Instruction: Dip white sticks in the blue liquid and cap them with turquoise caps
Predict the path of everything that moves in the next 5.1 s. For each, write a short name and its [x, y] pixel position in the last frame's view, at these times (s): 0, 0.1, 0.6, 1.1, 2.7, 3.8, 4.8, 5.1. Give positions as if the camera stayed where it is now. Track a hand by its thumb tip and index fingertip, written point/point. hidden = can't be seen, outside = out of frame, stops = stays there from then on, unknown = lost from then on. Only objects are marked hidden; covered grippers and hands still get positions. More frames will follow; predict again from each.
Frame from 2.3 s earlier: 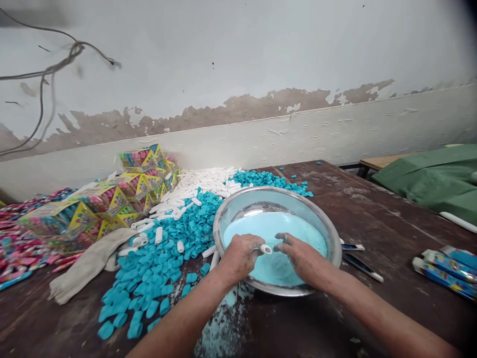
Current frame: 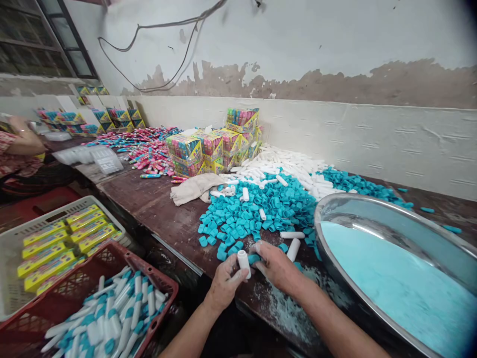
white plastic stick: [244, 264] [244, 266] [249, 275] [260, 292] [229, 266] [259, 291] hidden hidden
turquoise inner cap: [253, 259] [256, 262] [258, 268] [275, 284] [239, 258] [270, 290] hidden hidden
turquoise top cap: hidden hidden hidden hidden [260, 265] [280, 289] hidden hidden
left hand: [248, 268]/[250, 262] [250, 270]/[252, 268] [254, 280]/[256, 280] [263, 300]/[260, 305] [238, 270]/[230, 270] [254, 293]/[255, 292] [203, 261]/[202, 250] [237, 261]/[239, 251]
right hand: [260, 263]/[251, 257] [262, 267]/[254, 260] [263, 273]/[256, 268] [279, 280]/[277, 283] [268, 268]/[265, 267] [282, 288]/[287, 293] [305, 260]/[295, 258] [295, 246]/[294, 244]

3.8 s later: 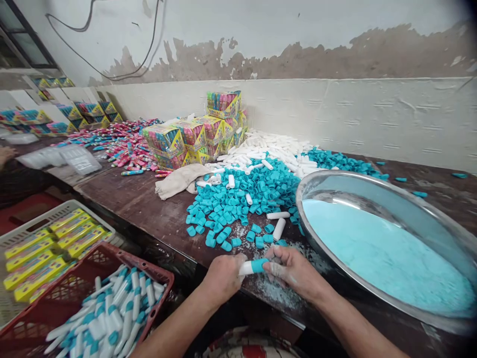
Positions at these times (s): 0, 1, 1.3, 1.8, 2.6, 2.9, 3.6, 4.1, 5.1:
white plastic stick: [279, 229] [279, 229] [275, 236] [268, 252] [312, 277] [361, 250] [347, 243] [332, 240] [364, 246]
left hand: [242, 271]/[244, 270] [191, 249]/[190, 239] [225, 245]/[226, 235] [263, 254]/[265, 250] [297, 283]/[297, 275] [252, 260]/[248, 249] [253, 261]/[253, 252] [253, 261]/[253, 251] [339, 252]/[345, 242]
right hand: [264, 263]/[270, 267] [289, 237]/[281, 235] [281, 225]/[280, 223] [275, 260]/[264, 247] [327, 285]/[320, 291] [382, 258]/[374, 262] [360, 251]/[347, 249] [345, 250]/[331, 248] [375, 255]/[368, 252]

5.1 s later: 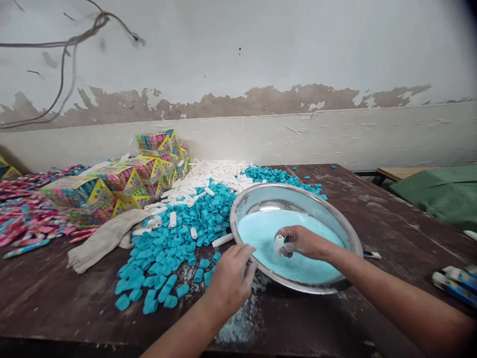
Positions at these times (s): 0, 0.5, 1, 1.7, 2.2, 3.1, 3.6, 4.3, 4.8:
white plastic stick: [279, 246] [284, 243] [276, 242] [215, 264] [153, 295] [152, 299] [144, 300] [128, 304] [143, 304]
left hand: [254, 262]/[259, 251] [274, 241]/[277, 245] [266, 246]/[270, 247] [220, 268]/[225, 260] [159, 295]/[164, 291] [159, 300]/[166, 294] [151, 299]/[157, 294] [136, 301]/[140, 294] [151, 300]/[158, 295]
right hand: [283, 252]/[280, 250] [303, 262]/[294, 253] [302, 251]/[282, 245] [279, 298]/[266, 279] [213, 259]/[210, 260] [195, 282]/[195, 275] [187, 278]/[185, 274] [180, 275]/[182, 277] [177, 286]/[176, 285]

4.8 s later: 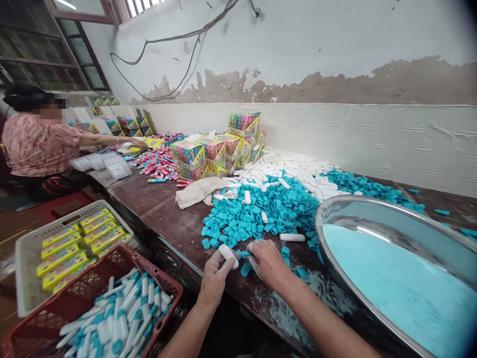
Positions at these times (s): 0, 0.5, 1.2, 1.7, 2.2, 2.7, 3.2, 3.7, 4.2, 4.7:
white plastic stick: [228, 256] [217, 260] [218, 255] [220, 256] [222, 263] [252, 293] [267, 311] [264, 309] [216, 282] [232, 278]
turquoise inner cap: hidden hidden hidden hidden [245, 255] [260, 282] [278, 308] [273, 307] [224, 271] [236, 265]
left hand: [235, 257]/[238, 255] [224, 260]/[227, 258] [223, 254]/[224, 249] [227, 255]/[229, 250] [229, 265]/[232, 264] [255, 307]/[256, 311] [270, 319]/[260, 314] [259, 315]/[259, 309] [226, 281]/[218, 286] [243, 281]/[244, 279]
right hand: [251, 257]/[249, 255] [261, 254]/[257, 250] [254, 257]/[248, 255] [242, 263]/[237, 256] [249, 256]/[243, 255] [263, 279]/[266, 281] [278, 309]/[285, 310] [277, 314]/[280, 312] [249, 273]/[243, 273] [253, 274]/[251, 274]

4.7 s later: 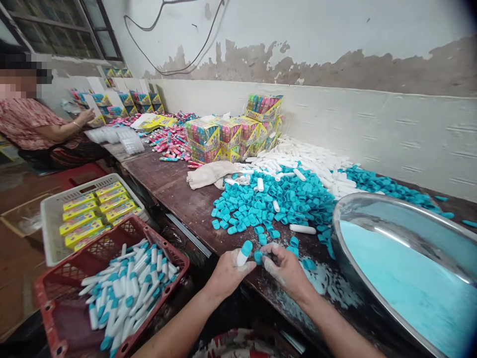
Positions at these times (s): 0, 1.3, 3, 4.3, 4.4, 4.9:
white plastic stick: [241, 259] [261, 276] hidden hidden hidden hidden
white plastic stick: [260, 185] [260, 185] [278, 204] [369, 273] [379, 278] [367, 272]
turquoise inner cap: [247, 248] [270, 273] hidden hidden hidden hidden
turquoise top cap: [259, 257] [282, 271] hidden hidden hidden hidden
left hand: [253, 263]/[253, 261] [263, 281]/[257, 280] [276, 207]/[273, 211] [257, 253]/[255, 241] stops
right hand: [263, 258]/[261, 257] [282, 275]/[285, 276] [326, 298]/[313, 271] [387, 289]/[373, 282] [401, 292]/[385, 286] [387, 288]/[371, 282]

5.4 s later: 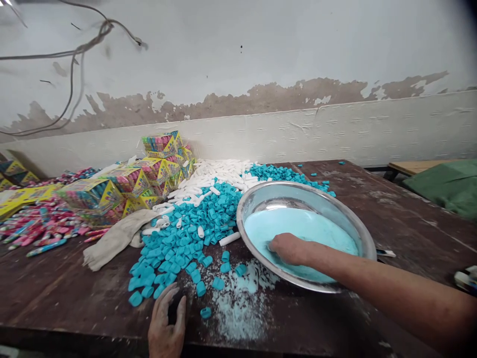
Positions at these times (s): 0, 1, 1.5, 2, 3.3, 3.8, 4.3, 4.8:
white plastic stick: [278, 246] [295, 240] [291, 244] [180, 280] [214, 324] [199, 319] [167, 319] [174, 318]
turquoise inner cap: hidden hidden hidden hidden [218, 318] [204, 310] [176, 303] [183, 304]
turquoise top cap: hidden hidden hidden hidden hidden hidden [200, 293] [213, 282]
left hand: [184, 300]/[179, 290] [299, 244]/[298, 243] [293, 242]/[292, 244] [183, 274]/[183, 271] [217, 328]/[216, 324] [198, 323]/[198, 321] [176, 313]/[169, 321] [183, 315]/[176, 322]
right hand: [283, 254]/[278, 260] [315, 250]/[297, 226] [315, 255]/[293, 230] [241, 310]/[229, 311] [214, 315]/[226, 315] [203, 310]/[209, 311] [201, 294]/[201, 291] [208, 273]/[206, 275]

